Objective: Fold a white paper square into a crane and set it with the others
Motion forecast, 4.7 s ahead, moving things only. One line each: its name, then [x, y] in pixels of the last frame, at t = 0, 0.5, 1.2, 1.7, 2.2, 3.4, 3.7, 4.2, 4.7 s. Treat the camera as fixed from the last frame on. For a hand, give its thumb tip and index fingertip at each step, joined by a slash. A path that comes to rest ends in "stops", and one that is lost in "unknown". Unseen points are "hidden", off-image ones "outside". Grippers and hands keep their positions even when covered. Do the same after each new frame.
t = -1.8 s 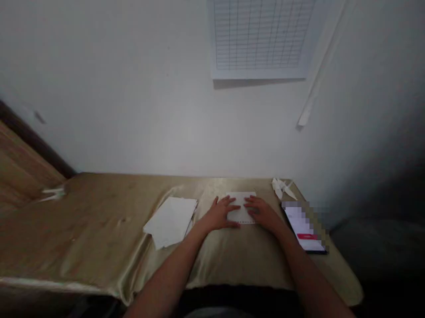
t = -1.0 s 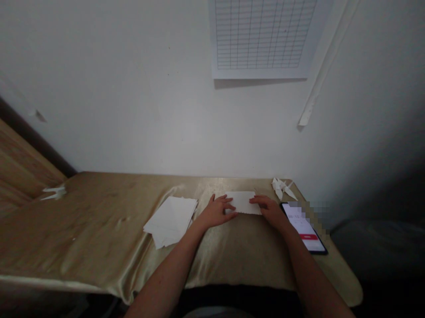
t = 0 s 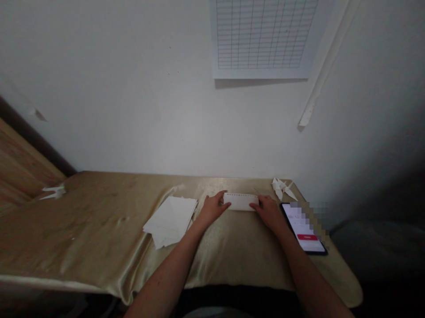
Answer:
left hand: [229, 204]/[228, 193] [230, 206]/[230, 203] [229, 207]/[230, 202] [229, 207]/[231, 202] [229, 206]/[231, 201] [228, 208]/[229, 199] stops

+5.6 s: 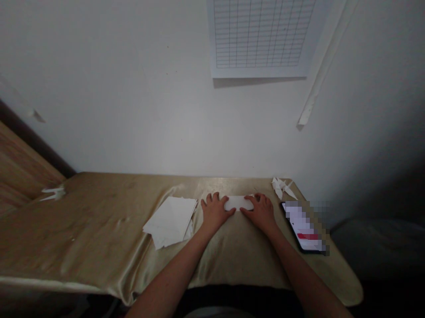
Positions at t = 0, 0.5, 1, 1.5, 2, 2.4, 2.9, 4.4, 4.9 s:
left hand: [234, 210]/[227, 199] [223, 209]/[224, 200] [224, 210]/[224, 200] [236, 210]/[225, 198] [238, 210]/[225, 197] [232, 211]/[225, 199] [223, 211]/[224, 200] [234, 212]/[225, 198] [224, 211]/[225, 199]
right hand: [243, 208]/[247, 197] [253, 209]/[250, 199] [261, 210]/[251, 200] [246, 208]/[249, 199] [244, 210]/[246, 198] [252, 209]/[248, 198] [260, 209]/[249, 199] [245, 211]/[247, 198] [254, 210]/[249, 199]

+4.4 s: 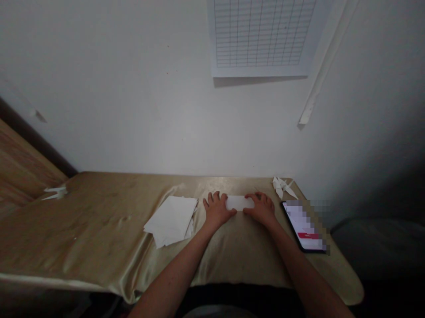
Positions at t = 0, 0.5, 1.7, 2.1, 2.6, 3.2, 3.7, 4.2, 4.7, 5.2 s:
white paper square: [238, 202] [238, 203] [238, 203] [238, 203] [239, 203] [240, 204] [241, 214] [239, 207] stops
left hand: [235, 211]/[226, 198] [225, 210]/[225, 199] [224, 208]/[223, 194] [224, 208]/[224, 195] [223, 208]/[224, 194] [222, 197]/[232, 204] [229, 217]/[238, 208] [235, 218]/[236, 206] [235, 227]/[236, 212] [235, 224]/[236, 215]
right hand: [246, 210]/[247, 197] [255, 210]/[250, 199] [256, 208]/[255, 195] [257, 208]/[254, 196] [256, 207]/[253, 195] [251, 203]/[252, 212] [252, 216]/[248, 206] [247, 211]/[244, 203] [252, 209]/[242, 204] [253, 212]/[245, 211]

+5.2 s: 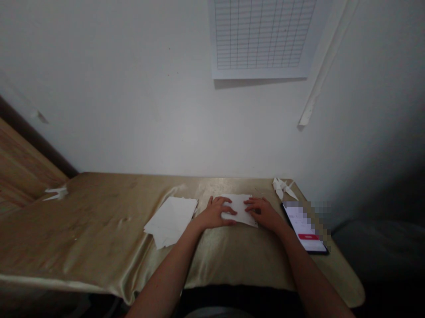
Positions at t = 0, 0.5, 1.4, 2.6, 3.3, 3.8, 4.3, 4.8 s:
left hand: [235, 225]/[236, 216] [233, 208]/[231, 209] [229, 208]/[230, 207] [230, 208]/[232, 204] [232, 209]/[230, 202] [233, 209]/[229, 202] [237, 211]/[229, 202] [229, 211]/[227, 201]
right hand: [253, 213]/[245, 212] [255, 216]/[248, 205] [249, 204]/[251, 202] [250, 204]/[249, 201] [250, 204]/[250, 200] [249, 205]/[250, 201] [242, 207]/[251, 200] [248, 208]/[252, 200]

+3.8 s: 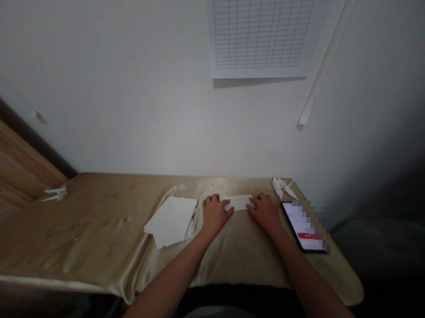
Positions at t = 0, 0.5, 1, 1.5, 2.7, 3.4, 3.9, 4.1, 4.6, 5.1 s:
left hand: [232, 208]/[229, 202] [236, 210]/[229, 201] [228, 211]/[227, 201] [220, 212]/[224, 203] [238, 212]/[228, 200] [229, 212]/[227, 201] [220, 212]/[226, 202] [220, 210]/[226, 203] [234, 214]/[227, 202] [238, 212]/[226, 200]
right hand: [249, 204]/[250, 200] [241, 206]/[251, 199] [248, 208]/[252, 200] [256, 207]/[251, 200] [242, 211]/[244, 203] [252, 211]/[247, 201] [258, 211]/[248, 202] [258, 208]/[248, 202] [244, 211]/[247, 202] [241, 211]/[247, 202]

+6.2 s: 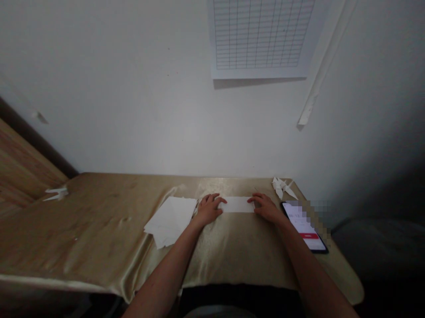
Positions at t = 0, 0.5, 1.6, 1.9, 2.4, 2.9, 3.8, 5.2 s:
left hand: [219, 212]/[225, 203] [225, 209]/[227, 201] [235, 208]/[238, 205] [234, 211]/[238, 208] [235, 216]/[236, 211] [235, 216]/[236, 209] [236, 214]/[234, 208] [236, 216]/[238, 208]
right hand: [259, 211]/[249, 202] [251, 209]/[249, 202] [247, 212]/[244, 203] [251, 206]/[247, 205] [248, 207]/[247, 205] [247, 202]/[244, 202] stops

